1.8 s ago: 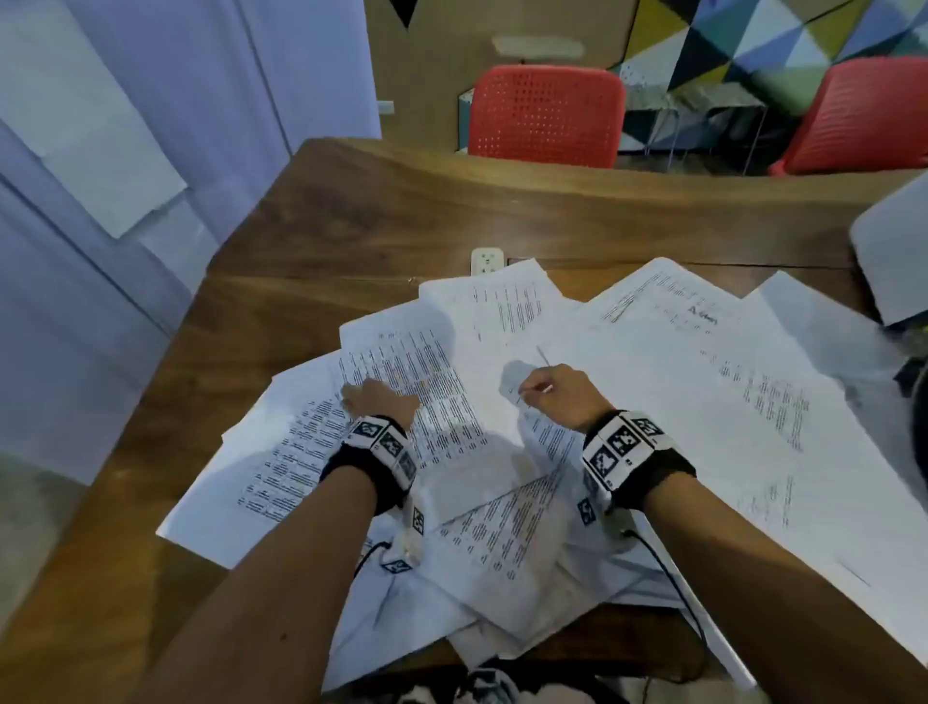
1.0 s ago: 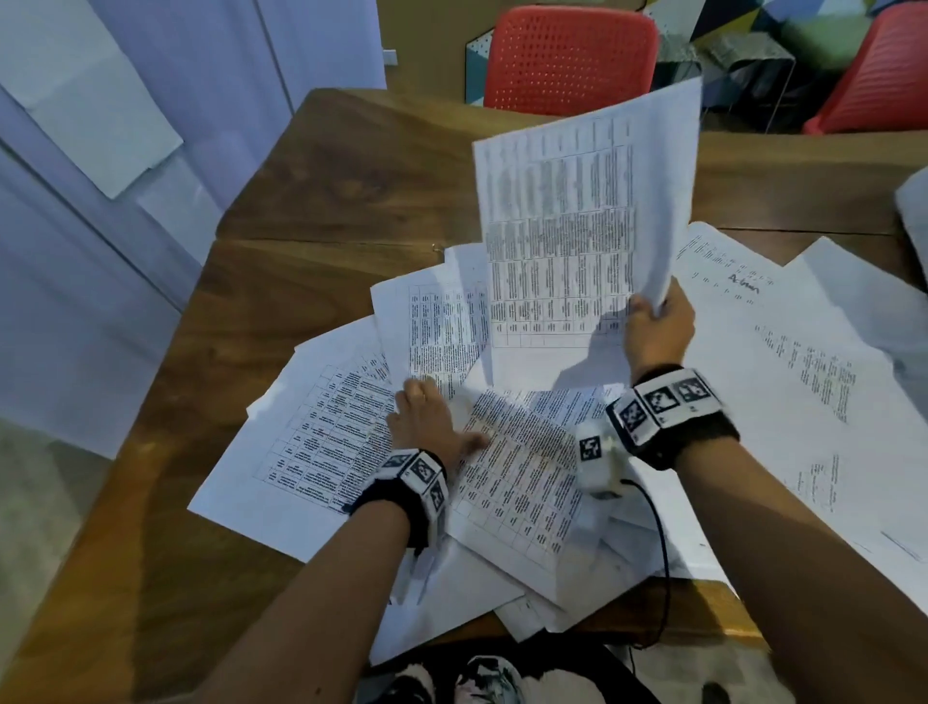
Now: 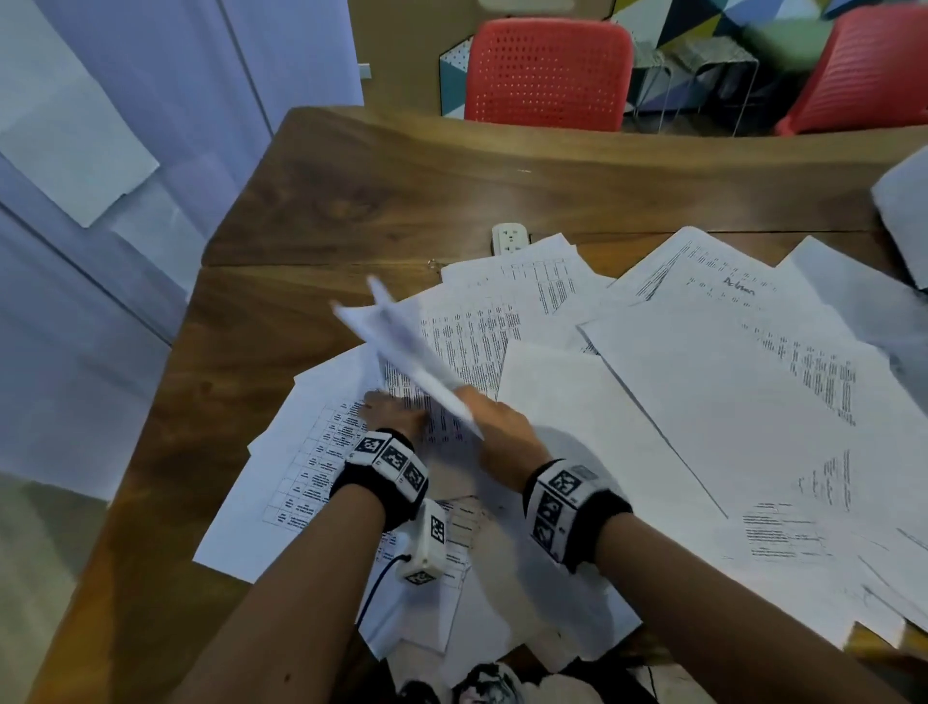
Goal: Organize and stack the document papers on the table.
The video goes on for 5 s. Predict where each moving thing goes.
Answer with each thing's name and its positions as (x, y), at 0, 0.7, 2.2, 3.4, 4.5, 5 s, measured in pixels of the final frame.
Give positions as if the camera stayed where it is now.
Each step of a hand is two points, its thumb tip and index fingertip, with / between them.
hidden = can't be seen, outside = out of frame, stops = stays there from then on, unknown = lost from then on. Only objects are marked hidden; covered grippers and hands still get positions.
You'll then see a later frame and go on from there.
stack of printed table sheets: (418, 360) (433, 368) (444, 337) (443, 273) (335, 424) (417, 365)
left hand: (425, 416)/(382, 404) (384, 404)/(370, 403) (386, 360)/(377, 349) (349, 416)/(275, 411) (264, 376)/(272, 426) (299, 387)/(294, 410)
right hand: (483, 428)/(454, 389) (551, 408)/(570, 375) (499, 348)/(508, 343) (500, 280)/(502, 279) (385, 444)/(353, 412) (470, 356)/(473, 349)

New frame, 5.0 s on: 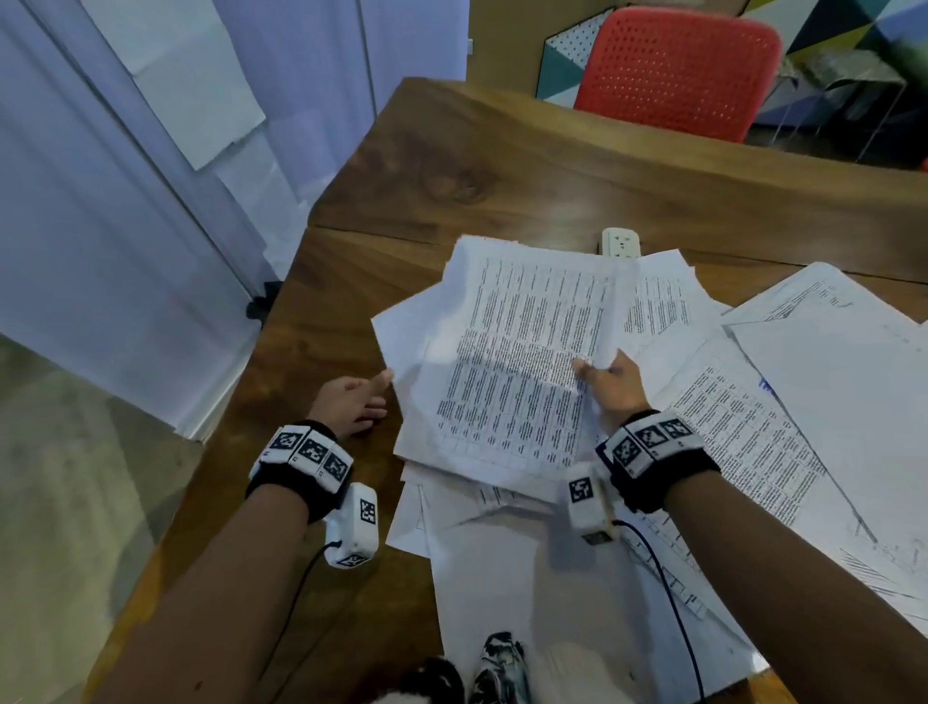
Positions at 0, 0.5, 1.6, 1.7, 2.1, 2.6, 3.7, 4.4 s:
stack of printed table sheets: (515, 363) (495, 208) (445, 279) (441, 282) (464, 284) (446, 284) (358, 301) (349, 310)
left hand: (399, 364)/(384, 384) (382, 217)/(351, 214) (395, 237)/(390, 217) (395, 248)/(394, 223) (408, 262)/(405, 240) (413, 284)/(404, 259) (333, 334)/(288, 303) (435, 387)/(403, 343)
right hand: (573, 364)/(576, 357) (570, 239)/(580, 212) (580, 222)/(585, 130) (570, 217)/(554, 142) (571, 274)/(586, 227) (546, 315)/(551, 263) (437, 376)/(451, 349) (505, 449)/(501, 397)

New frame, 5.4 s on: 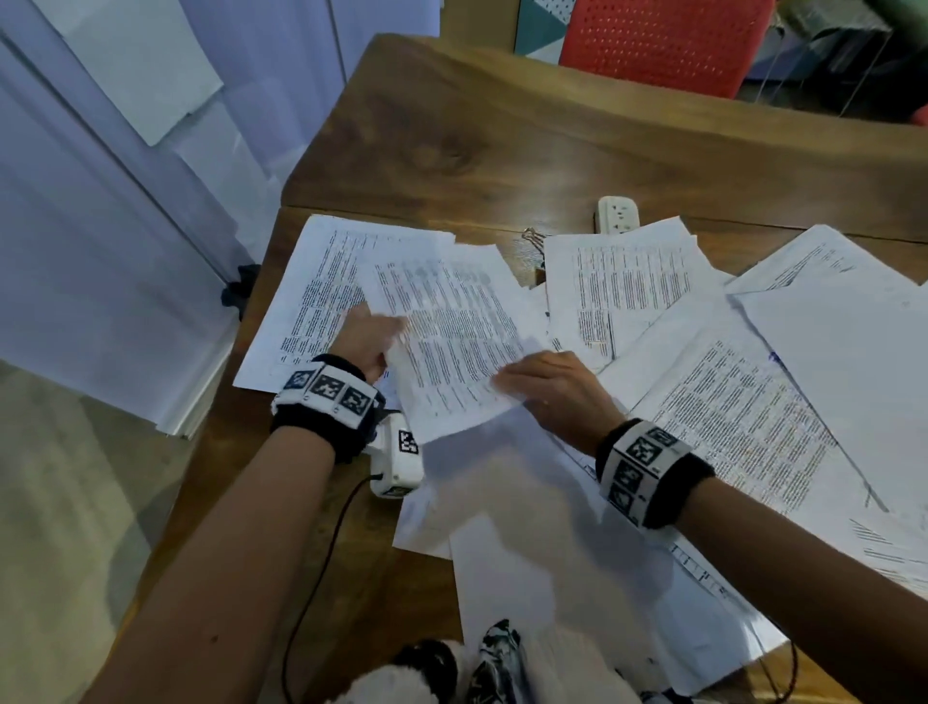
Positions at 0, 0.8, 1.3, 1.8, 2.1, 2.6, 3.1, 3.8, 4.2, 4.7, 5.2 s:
sheaf of papers headed TASK LIST in blue: (450, 337) (423, 370) (461, 376) (455, 368) (452, 362) (546, 242) (601, 182) (544, 284) (569, 399) (561, 417) (584, 355)
left hand: (408, 314)/(401, 305) (352, 365)/(341, 345) (388, 357)/(388, 355) (409, 361)/(368, 347) (411, 361)/(370, 349) (441, 322)/(427, 353) (514, 266)/(515, 254) (464, 298)/(470, 309) (476, 355)/(494, 379) (479, 395)/(460, 379) (503, 287)/(499, 285)
right hand: (519, 384)/(491, 375) (534, 420)/(546, 393) (600, 243)/(567, 223) (509, 361)/(524, 355) (514, 363)/(527, 359) (612, 293)/(615, 274) (628, 283)/(645, 253) (713, 384)/(697, 376) (564, 385)/(551, 392) (553, 458)/(541, 428) (636, 372)/(640, 357)

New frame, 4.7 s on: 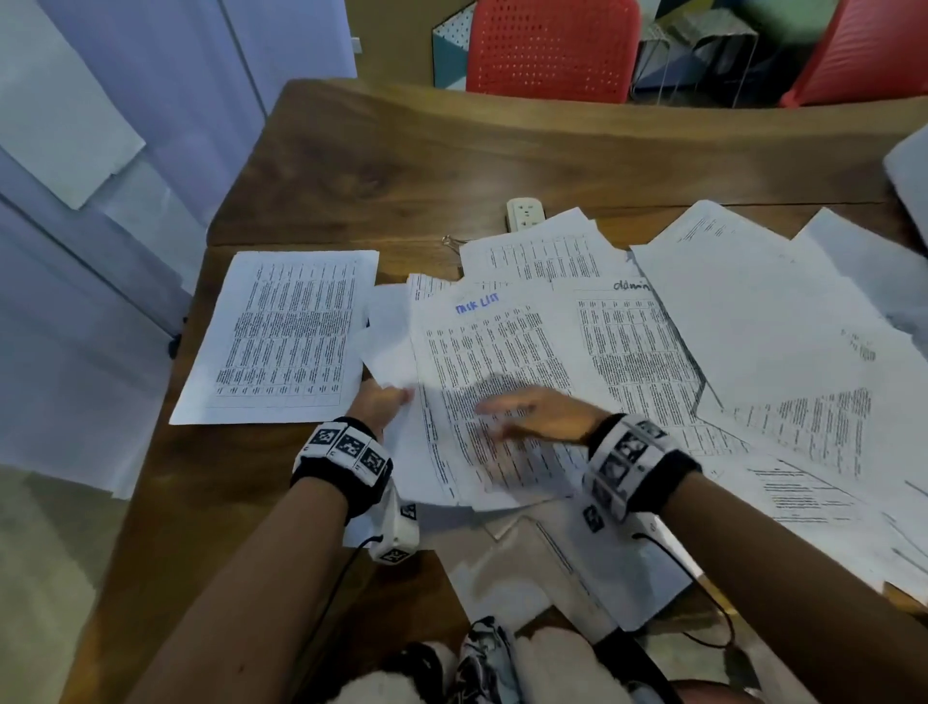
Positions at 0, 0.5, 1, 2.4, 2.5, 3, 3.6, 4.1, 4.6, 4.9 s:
sheaf of papers headed TASK LIST in blue: (486, 395) (487, 332) (513, 285) (484, 252) (485, 246) (318, 294) (296, 338) (293, 352) stops
left hand: (413, 390)/(396, 380) (392, 275)/(408, 283) (458, 236)/(424, 228) (425, 261)/(413, 249) (427, 288)/(408, 263) (251, 274)/(247, 271) (244, 373)/(195, 359) (377, 341)/(356, 329) (486, 369)/(455, 343) (508, 399)/(515, 387)
right hand: (478, 431)/(469, 408) (545, 342)/(546, 329) (592, 258)/(630, 230) (562, 312)/(557, 280) (548, 330)/(548, 300) (389, 341)/(396, 349) (364, 381)/(366, 371) (479, 359)/(498, 330) (605, 408)/(632, 364) (616, 424)/(625, 391)

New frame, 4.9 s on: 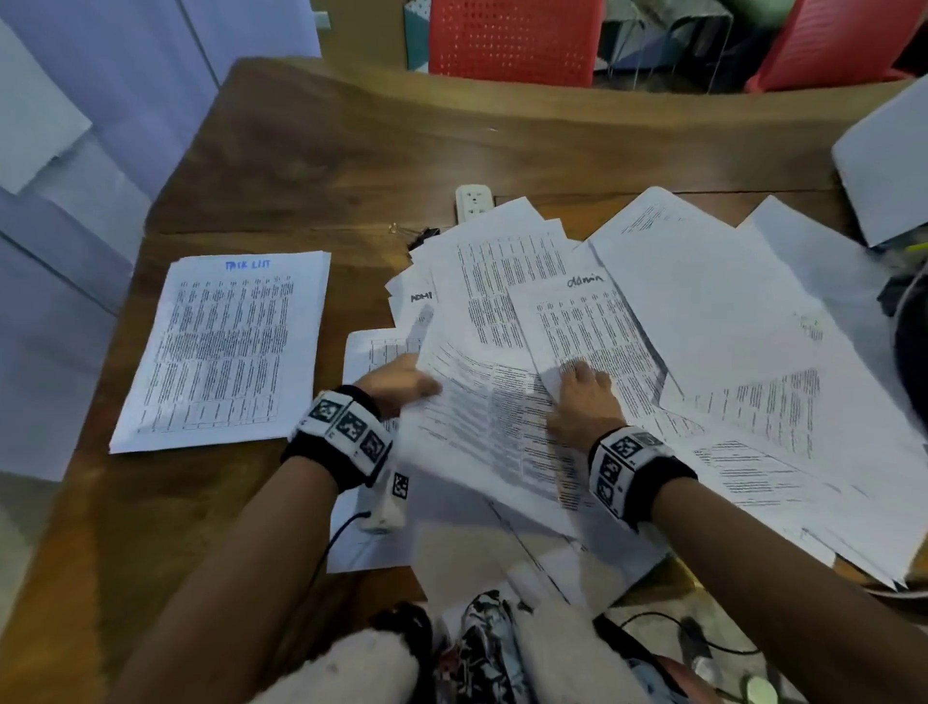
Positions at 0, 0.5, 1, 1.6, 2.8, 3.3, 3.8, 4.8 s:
sheaf of printed papers marked admin: (580, 363) (510, 363) (493, 360) (554, 296) (549, 339) (576, 339) (544, 357) (503, 384)
left hand: (440, 390)/(451, 378) (368, 298)/(416, 303) (424, 349)/(425, 338) (467, 390)/(402, 346) (429, 371)/(406, 362) (445, 410)/(425, 401) (470, 270)/(459, 275) (457, 395)/(399, 407)
right hand: (550, 413)/(562, 380) (492, 414)/(500, 427) (575, 343)/(620, 326) (648, 285)/(640, 279) (611, 342)/(608, 334) (638, 341)/(636, 337) (596, 352)/(597, 344) (579, 344)/(578, 339)

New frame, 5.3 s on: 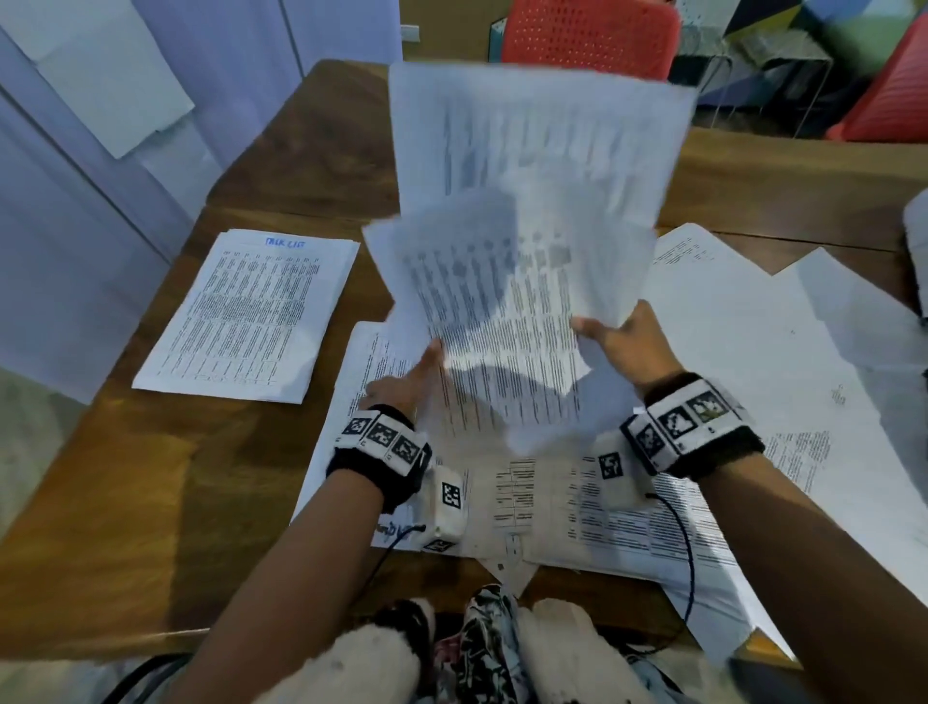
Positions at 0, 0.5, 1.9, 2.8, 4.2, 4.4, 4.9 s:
sheaf of printed papers marked admin: (515, 283) (539, 263) (500, 279) (436, 235) (249, 310) stops
single printed sheet marked Admin: (384, 443) (384, 443) (384, 443) (384, 443) (358, 432) (345, 457) (346, 382)
left hand: (444, 329)/(389, 389) (469, 244)/(452, 222) (438, 235)/(433, 224) (339, 283)/(350, 253) (282, 358)/(276, 288) (312, 384)/(317, 321) (384, 338)/(359, 324)
right hand: (573, 317)/(582, 298) (604, 284)/(636, 238) (595, 277)/(602, 240) (510, 285)/(511, 279) (376, 391)/(392, 321) (380, 387)/(397, 344) (447, 287)/(444, 287)

